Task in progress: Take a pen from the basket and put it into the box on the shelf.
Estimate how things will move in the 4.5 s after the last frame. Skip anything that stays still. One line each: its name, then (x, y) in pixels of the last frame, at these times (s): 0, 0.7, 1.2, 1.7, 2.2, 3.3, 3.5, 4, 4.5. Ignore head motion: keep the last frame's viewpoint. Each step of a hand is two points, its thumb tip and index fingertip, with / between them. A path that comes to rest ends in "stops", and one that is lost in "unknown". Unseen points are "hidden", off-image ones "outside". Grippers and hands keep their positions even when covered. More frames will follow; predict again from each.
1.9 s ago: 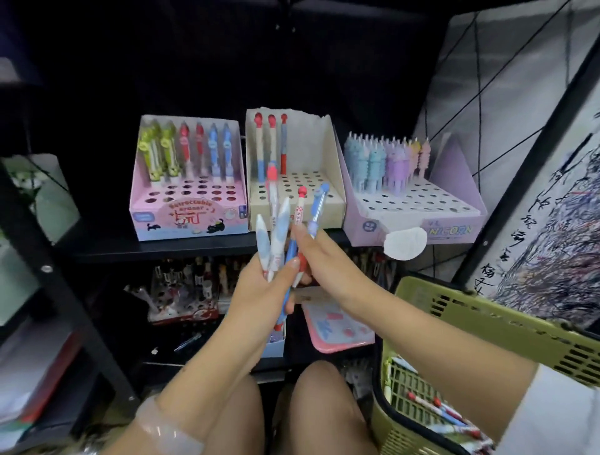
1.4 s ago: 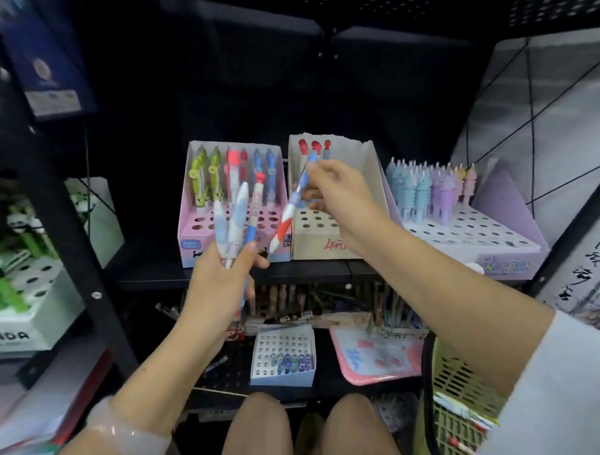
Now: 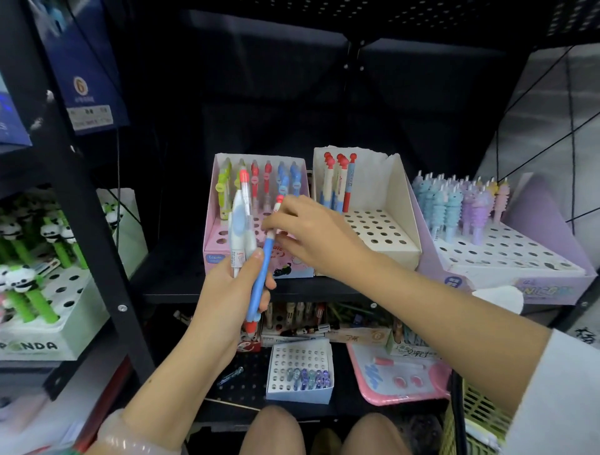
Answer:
blue and white pen with red ball top: (265, 257) (342, 224) (379, 168) (327, 194) hidden hidden hidden hidden hidden
white and blue pen with red cap: (247, 208) (312, 187) (327, 204) (312, 207) (310, 203) (269, 170) (267, 185) (267, 191) (267, 191)
white and blue pen with red cap: (244, 267) (315, 247) (314, 253) (303, 255) (295, 258) (220, 252) (224, 251) (214, 251) (244, 234)
white and blue pen with pink-red cap: (238, 250) (310, 232) (316, 235) (302, 238) (292, 241) (203, 232) (208, 233) (188, 231) (202, 225)
left hand: (260, 247)/(269, 269) (325, 232)/(336, 250) (330, 239)/(335, 254) (319, 240)/(324, 258) (308, 235)/(323, 255) (228, 229)/(238, 239) (232, 229)/(245, 241) (207, 215)/(232, 222) (216, 207)/(233, 194)
right hand: (278, 231)/(268, 221) (362, 200)/(363, 159) (378, 161)/(380, 166) (322, 200)/(328, 203) (312, 183)/(305, 196) (273, 137)/(277, 141) (269, 165)/(270, 162) (265, 164)/(266, 148) (265, 245)/(264, 247)

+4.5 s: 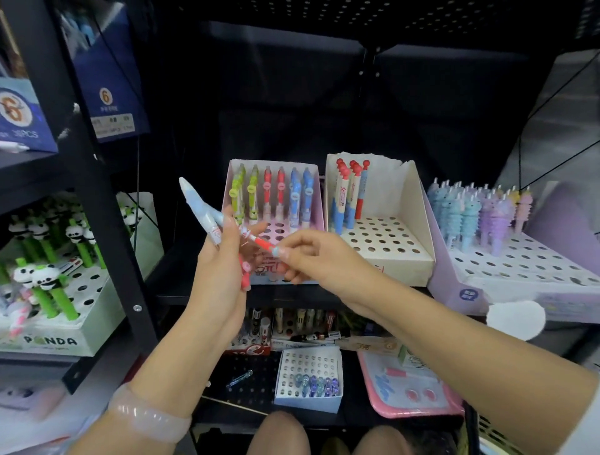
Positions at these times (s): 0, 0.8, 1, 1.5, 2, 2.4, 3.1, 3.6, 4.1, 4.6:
white and blue pen with red cap: (255, 240) (278, 183) (266, 196) stops
white and blue pen with pink-red cap: (214, 230) (218, 243) (217, 243) (209, 238) (234, 223) (269, 190) (279, 199) stops
left hand: (228, 213)/(245, 200) (235, 235)/(239, 249) (213, 235)/(229, 248) (209, 222)/(228, 227) (258, 222)/(254, 216) (246, 240)/(243, 207) (234, 258)/(242, 240) (342, 297)/(365, 291) (512, 431)/(540, 443) outside/(520, 454)
right hand: (275, 251)/(273, 254) (281, 148)/(286, 145) (261, 170)/(268, 163) (264, 173)/(261, 168) (273, 215)/(271, 234) (306, 161)/(304, 161) (279, 182)/(280, 170) (360, 238)/(349, 238) (536, 440)/(523, 436) outside

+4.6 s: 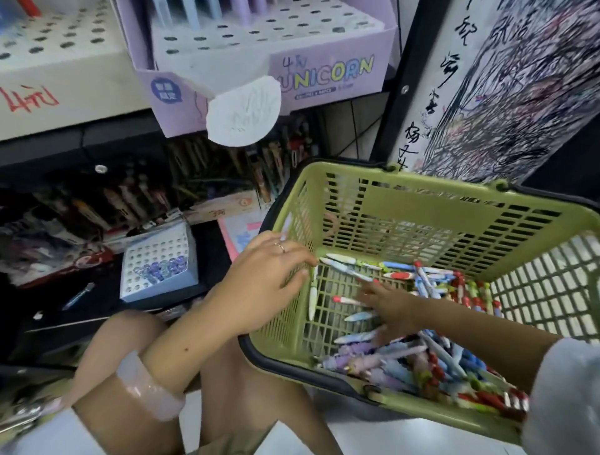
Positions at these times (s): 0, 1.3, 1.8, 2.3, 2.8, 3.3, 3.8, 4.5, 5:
white and blue pen with red cap: hidden (389, 284) (269, 268) (42, 251) outside outside outside outside hidden
white and blue pen with pink-red cap: hidden (379, 250) (261, 202) outside outside outside outside outside outside
blue and white pen with red ball top: hidden (376, 279) (238, 286) (2, 286) outside outside outside outside outside
purple unicorn pen: hidden (361, 243) (234, 190) outside outside outside outside outside outside
left hand: (306, 267)/(315, 262) (326, 252)/(326, 222) (293, 266)/(282, 266) (23, 208)/(25, 255) outside outside outside outside outside
right hand: (372, 339)/(350, 288) (355, 236)/(353, 242) (235, 192)/(234, 180) outside outside outside outside outside outside

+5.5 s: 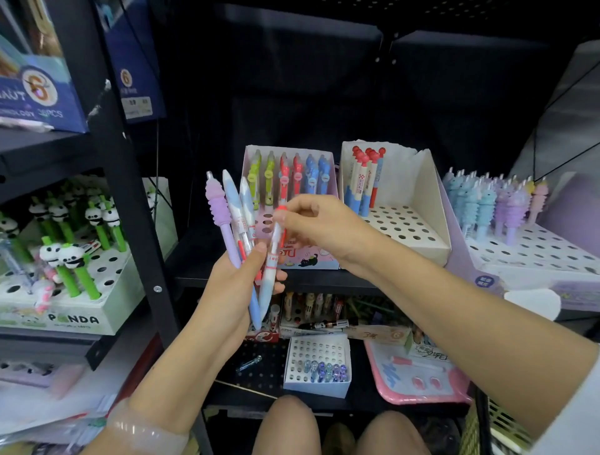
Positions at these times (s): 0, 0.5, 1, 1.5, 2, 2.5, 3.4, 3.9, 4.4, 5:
white and blue pen with orange-red cap: (273, 260) (306, 169) (297, 192) hidden hidden hidden hidden hidden hidden hidden
white and blue pen with red cap: (250, 225) (249, 239) (256, 232) (282, 231) (322, 236) (296, 242) (283, 193) stops
white and blue pen with pink-red cap: (239, 225) (241, 237) (248, 232) (266, 236) (254, 217) (257, 208) (233, 231) (235, 232) (297, 201) (300, 272)
blue and white pen with red ball top: (246, 267) (241, 266) (243, 271) (261, 273) (255, 256) (257, 248) (227, 264) (228, 262) (235, 254) (258, 253)
purple unicorn pen: (222, 220) (223, 228) (229, 226) (249, 228) (232, 215) (233, 204) (206, 222) (205, 220) (215, 216) (242, 218)
left hand: (263, 238)/(273, 239) (261, 247)/(269, 252) (267, 249)/(273, 248) (281, 253)/(291, 247) (276, 239)/(286, 246) (279, 231)/(289, 241) (227, 236)/(250, 253) (225, 233)/(255, 250) (236, 232)/(257, 251) (275, 246)/(282, 261)
right hand: (272, 213)/(274, 226) (322, 136)/(323, 136) (292, 174)/(303, 164) (283, 200)/(280, 205) (330, 217)/(337, 220) (283, 240)/(277, 234) (279, 165)/(283, 168) (278, 192)/(289, 201) (297, 204)/(291, 217) (310, 206)/(310, 209)

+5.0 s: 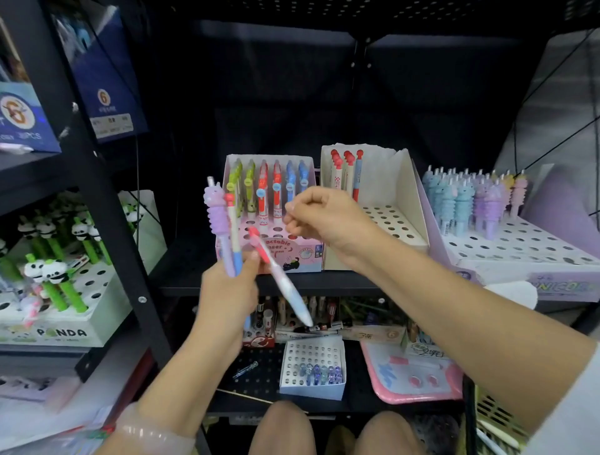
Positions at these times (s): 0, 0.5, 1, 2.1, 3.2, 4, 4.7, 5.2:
white and blue pen with pink-red cap: (280, 276) (282, 279) (286, 189) (279, 203) stops
blue and white pen with red ball top: (237, 259) (255, 250) (239, 248) (262, 246) (356, 185) (350, 193) stops
purple unicorn pen: (220, 226) (239, 215) (222, 215) (246, 222) (306, 230) (418, 212) (541, 195) (523, 200)
left hand: (254, 252)/(261, 266) (263, 235)/(279, 251) (244, 233)/(261, 239) (259, 239)/(270, 241) (311, 234)/(319, 254) (420, 225)/(429, 243) (471, 247)/(472, 231) (477, 253)/(478, 232)
right hand: (285, 211)/(284, 214) (271, 218)/(267, 225) (294, 144)/(296, 146) (285, 193)/(282, 207) (355, 178)/(360, 184) (430, 182)/(419, 201) (558, 173)/(563, 181) (530, 183)/(537, 190)

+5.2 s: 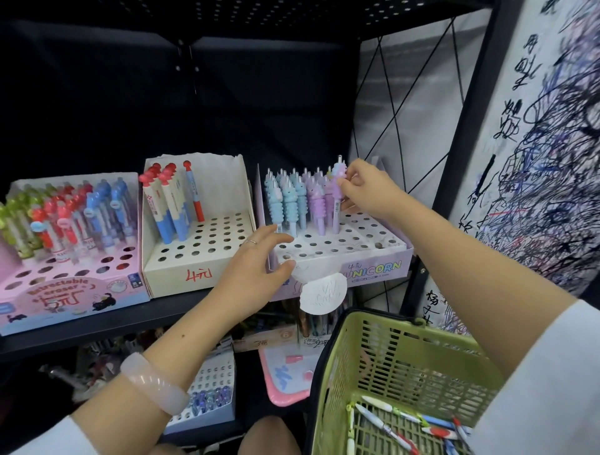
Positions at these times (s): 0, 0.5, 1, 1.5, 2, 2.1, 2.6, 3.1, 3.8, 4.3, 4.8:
purple unicorn pen: (337, 194) (338, 194) (333, 206) stops
bunch of pastel unicorn pens: hidden hidden hidden outside outside outside outside (409, 427) (397, 379) (374, 373) (300, 367)
purple unicorn pen: hidden hidden hidden hidden hidden hidden hidden (390, 371) (399, 304) (392, 304) (362, 280)
pink unicorn pen with yellow mane: hidden hidden hidden hidden hidden hidden hidden (427, 447) outside stops
left hand: (293, 253)/(296, 231) (293, 262)/(294, 236) (303, 259)/(309, 232) (367, 391)/(372, 383) (368, 400)/(370, 385) (368, 400)/(371, 385) (368, 400)/(369, 387) (417, 411)/(375, 356) (414, 362)/(413, 342) (396, 355)/(395, 337) (335, 339)/(336, 332)
right hand: (340, 178)/(344, 184) (338, 179)/(344, 184) (345, 209)/(340, 204) (394, 411)/(385, 406) outside outside outside (388, 382)/(387, 375) (406, 304)/(382, 299) (393, 298)/(373, 293) (357, 258)/(346, 265)

